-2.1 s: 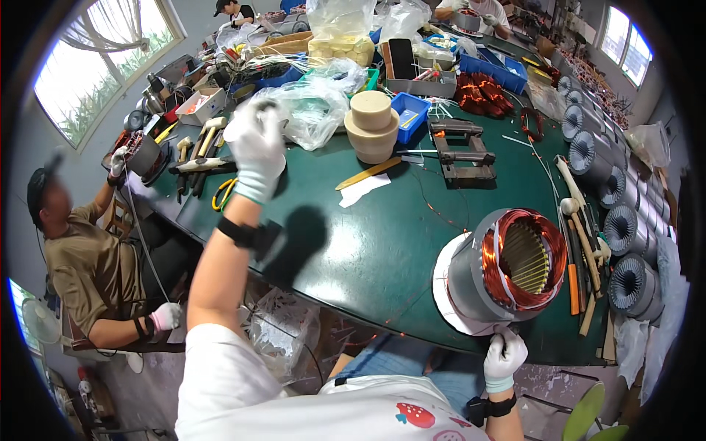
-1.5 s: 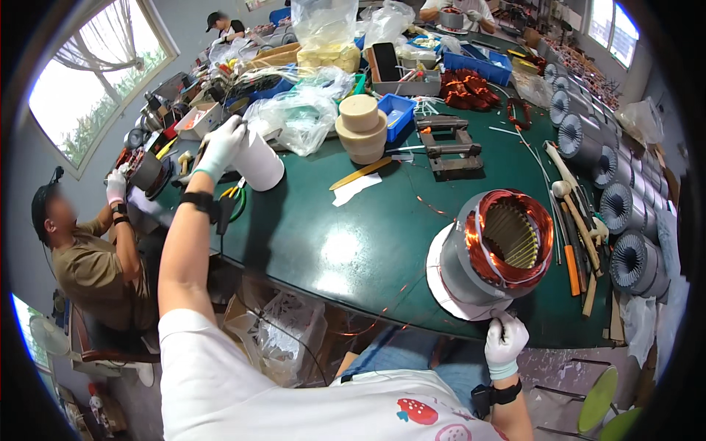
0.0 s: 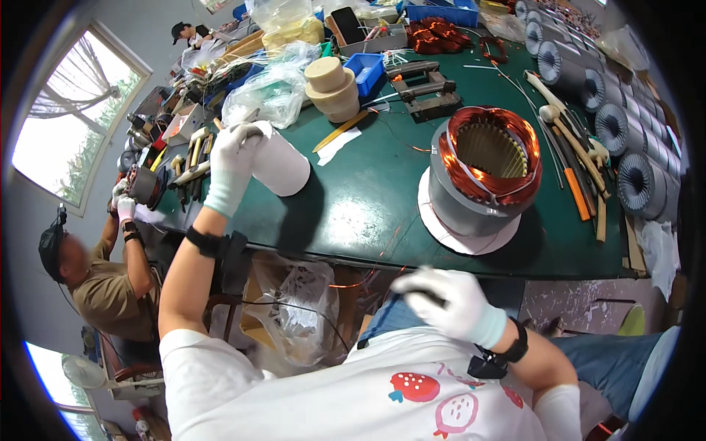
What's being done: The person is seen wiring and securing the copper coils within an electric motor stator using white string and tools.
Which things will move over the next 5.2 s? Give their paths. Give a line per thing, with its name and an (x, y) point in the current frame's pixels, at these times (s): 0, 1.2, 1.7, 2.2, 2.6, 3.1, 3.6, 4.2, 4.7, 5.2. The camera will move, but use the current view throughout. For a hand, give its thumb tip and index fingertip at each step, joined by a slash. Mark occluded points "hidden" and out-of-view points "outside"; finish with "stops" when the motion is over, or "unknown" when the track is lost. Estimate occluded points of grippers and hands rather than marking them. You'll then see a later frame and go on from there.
white string spool: (278, 160) (252, 202) (231, 186) (256, 145) (250, 144) (256, 145) (250, 193) (260, 137) (255, 129) (255, 129)
length of white string: hidden hidden (339, 264) (278, 224) (278, 224) (278, 224) (331, 223) (260, 211) (255, 223) (340, 252)
left hand: (256, 140)/(257, 134) (159, 194)/(166, 176) (165, 157)/(170, 144) (228, 119)/(227, 114) (262, 188)/(261, 184) (239, 117)/(238, 113) (204, 143)/(212, 139) (242, 122)/(240, 115) (257, 265)/(262, 259) (354, 303)/(365, 308)
right hand: (411, 302)/(402, 284) (320, 235)/(310, 244) (454, 240)/(429, 251) (435, 324)/(416, 330) (446, 318)/(428, 321) (426, 315)/(409, 319) (445, 301)/(428, 304) (458, 303)/(442, 302) (408, 325)/(390, 332) (399, 307)/(377, 320)

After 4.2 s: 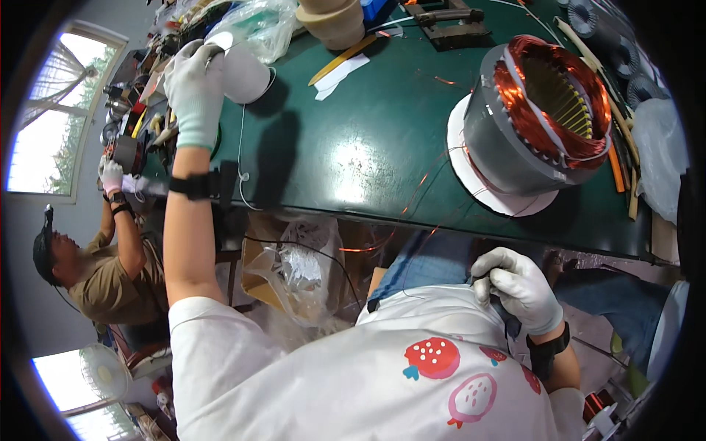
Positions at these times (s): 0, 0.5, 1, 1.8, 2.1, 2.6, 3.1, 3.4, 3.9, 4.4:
length of white string: (240, 165) (244, 174) (352, 214) (538, 296) (551, 302) (490, 267) (475, 283) (471, 246) (535, 296) (498, 286)
left hand: (217, 58)/(214, 51) (251, 221)/(257, 213) (369, 271)/(383, 277) (255, 236)/(261, 233) (208, 228)/(213, 230) (494, 328)/(502, 323) (304, 298)/(304, 292) (405, 348)/(415, 339) (463, 336)/(466, 326) (439, 322)/(450, 316)
right hand: (492, 275)/(475, 272) (433, 297)/(410, 301) (420, 271)/(394, 286) (631, 276)/(628, 257) (663, 294)/(667, 277) (588, 300)/(577, 277) (625, 284)/(623, 266) (607, 281)/(602, 262) (647, 293)/(653, 270) (585, 271)/(578, 221)

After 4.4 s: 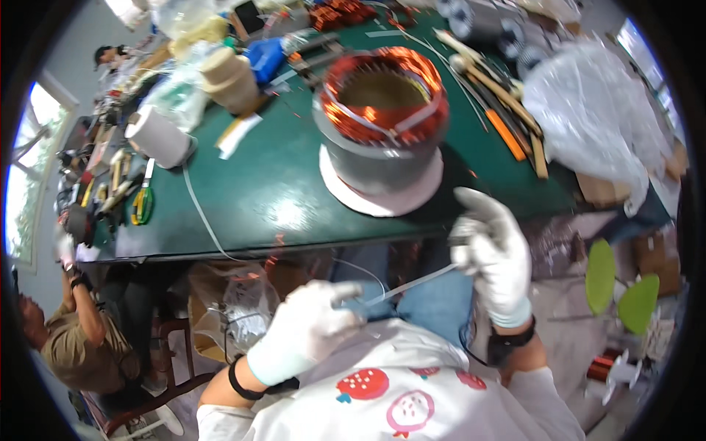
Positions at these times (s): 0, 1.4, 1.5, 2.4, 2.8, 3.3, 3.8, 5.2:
length of white string: (408, 286) (281, 263) (280, 263) (276, 263) (277, 265) (391, 273) (360, 290) (269, 242)
metal lacing needle: hidden hidden hidden (444, 272) (437, 273) (417, 282) hidden hidden
left hand: (352, 330)/(361, 322) (412, 288)/(415, 281) (413, 291)/(417, 285) (407, 286)/(413, 269) (409, 289)/(414, 272) (367, 261)/(370, 247) (429, 350)/(434, 333) (127, 133)/(133, 120)
right hand: (473, 231)/(458, 194) (434, 268)/(427, 258) (434, 269)/(427, 260) (431, 272)/(427, 265) (426, 278)/(424, 263) (416, 286)/(412, 278) (487, 261)/(456, 261) (614, 267)/(614, 258)

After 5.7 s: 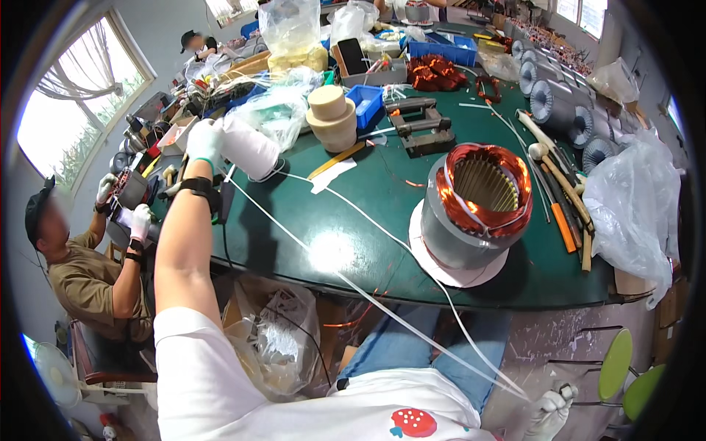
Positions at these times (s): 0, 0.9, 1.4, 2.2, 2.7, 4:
length of white string: (375, 300) (441, 296) (450, 306) (443, 305) (449, 308) (447, 292)
left hand: (220, 119)/(214, 127) (280, 210)/(283, 198) (263, 242)/(264, 244) (265, 260)/(266, 252) (283, 258)/(275, 253) (277, 252)/(277, 249)
right hand: (574, 389)/(574, 400) (594, 353)/(589, 356) (579, 227)/(579, 222) (585, 169)/(582, 167) (569, 163)/(570, 164) (546, 223)/(548, 206)

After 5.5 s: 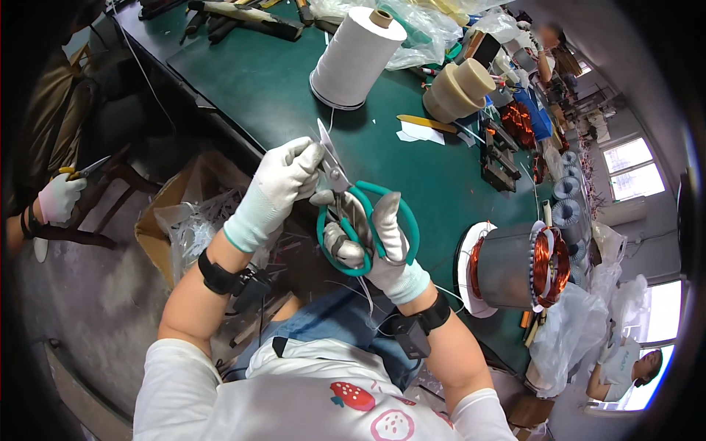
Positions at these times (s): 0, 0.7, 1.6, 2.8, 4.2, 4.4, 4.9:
length of white string: (364, 292) (407, 270) (438, 410) (509, 366) (388, 420) (412, 413) (508, 368)
green-handled scissors: (355, 207) (386, 374) (538, 273) stops
metal lacing needle: hidden hidden hidden (531, 322) hidden hidden (571, 273)
motor stator with copper coils: (518, 268) (518, 268) (518, 268) (535, 270) (544, 288) (544, 288) (541, 283)
left hand: (322, 146)/(323, 163) (275, 168)/(275, 135) (465, 330)/(487, 340) (507, 290)/(547, 272) (508, 328)/(501, 324) (520, 316)/(521, 311) (572, 271)/(576, 266)
right hand: (400, 186)/(317, 202) (408, 369)/(388, 350) outside (527, 340)/(512, 331) outside (510, 375)/(492, 352) (540, 315)/(518, 312)

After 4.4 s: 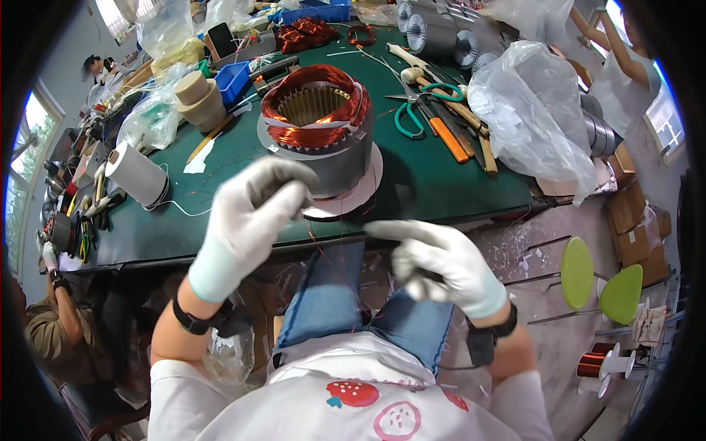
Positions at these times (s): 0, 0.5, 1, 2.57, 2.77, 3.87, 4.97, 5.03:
length of white string: (456, 337) (382, 240) (393, 194) (471, 381) (466, 372) (320, 133) (357, 148) (358, 179)
metal lacing needle: hidden (325, 83) (378, 146) hidden hidden hidden (315, 59) (346, 122)
motor stator with copper coils: (317, 130) (317, 130) (350, 106) (350, 106) (337, 125) (323, 131) stops
left hand: (297, 188)/(308, 179) (312, 83)/(327, 70) (332, 144)/(360, 125) (273, 177)/(272, 149) (351, 129)/(352, 96) (307, 124)/(322, 120) (280, 49)/(304, 39) (297, 77)/(324, 65)
right hand: (409, 242)/(378, 233) (344, 154)/(326, 179) (438, 229)/(445, 211) (573, 427)/(579, 426) (560, 331)/(554, 321) (332, 166)/(335, 184) (393, 153)/(357, 132) (391, 155)/(351, 136)

